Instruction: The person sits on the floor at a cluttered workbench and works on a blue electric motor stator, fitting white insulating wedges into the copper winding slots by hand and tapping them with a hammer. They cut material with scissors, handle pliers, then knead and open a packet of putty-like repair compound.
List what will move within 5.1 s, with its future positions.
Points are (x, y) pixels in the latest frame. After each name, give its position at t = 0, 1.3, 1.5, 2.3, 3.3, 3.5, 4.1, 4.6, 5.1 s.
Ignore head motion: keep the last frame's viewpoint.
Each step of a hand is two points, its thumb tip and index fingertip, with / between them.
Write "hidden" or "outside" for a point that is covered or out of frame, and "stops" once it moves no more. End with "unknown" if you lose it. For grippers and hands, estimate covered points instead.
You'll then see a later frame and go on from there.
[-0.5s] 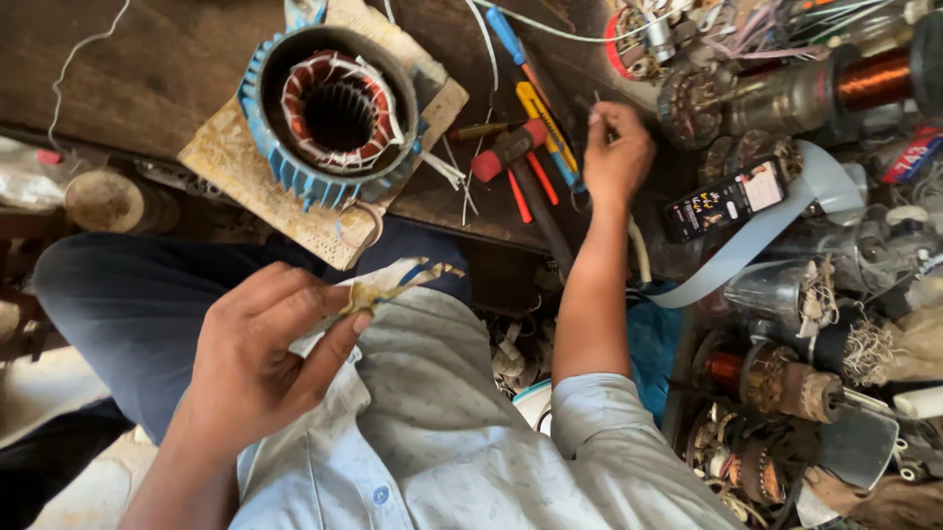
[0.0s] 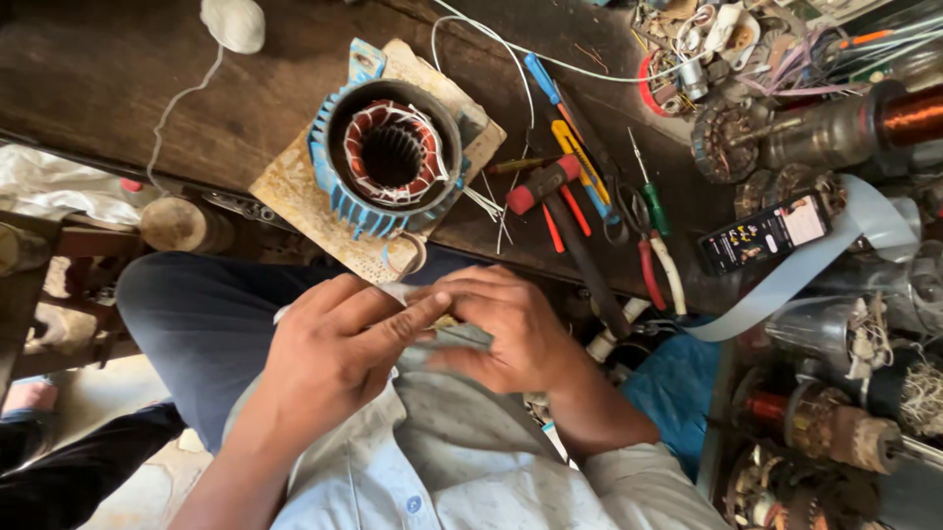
white and blue printed plastic packet: (439, 314) (442, 325) (411, 316) (387, 312) (378, 315) (381, 306) (396, 260) (389, 266) (402, 271)
left hand: (406, 340)/(443, 296) (402, 326)/(384, 316) (380, 312)/(361, 294) (399, 334)/(374, 293) (390, 308)/(365, 284) (380, 286)/(364, 291) (388, 287)/(371, 253) (380, 283)/(379, 260) (403, 296)/(395, 268)
right hand: (446, 353)/(443, 300) (634, 182)/(592, 211) (589, 239)/(551, 247) (410, 304)/(429, 292) (395, 304)/(420, 297) (398, 311)/(422, 301) (426, 253)/(433, 242) (406, 275)/(417, 262) (422, 268)/(432, 259)

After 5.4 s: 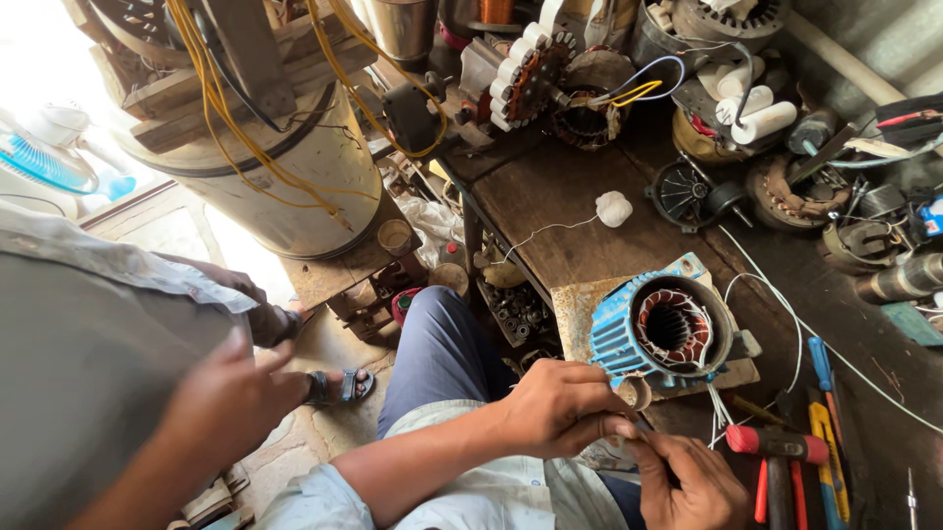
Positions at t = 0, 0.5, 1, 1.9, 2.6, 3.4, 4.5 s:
white and blue printed plastic packet: (616, 449) (624, 454) (586, 456) (582, 431) (573, 406) (782, 440) (847, 295)
left hand: (627, 439)/(627, 420) (634, 438)/(626, 413) (575, 390)/(568, 394) (532, 370)/(565, 380) (525, 297)/(569, 317) (640, 339)/(695, 344) (410, 410)/(411, 404)
right hand: (634, 440)/(645, 433) (656, 459)/(668, 450) (644, 476)/(661, 480) (594, 488)/(610, 449) (649, 476)/(617, 439) outside/(835, 386) outside/(891, 240)

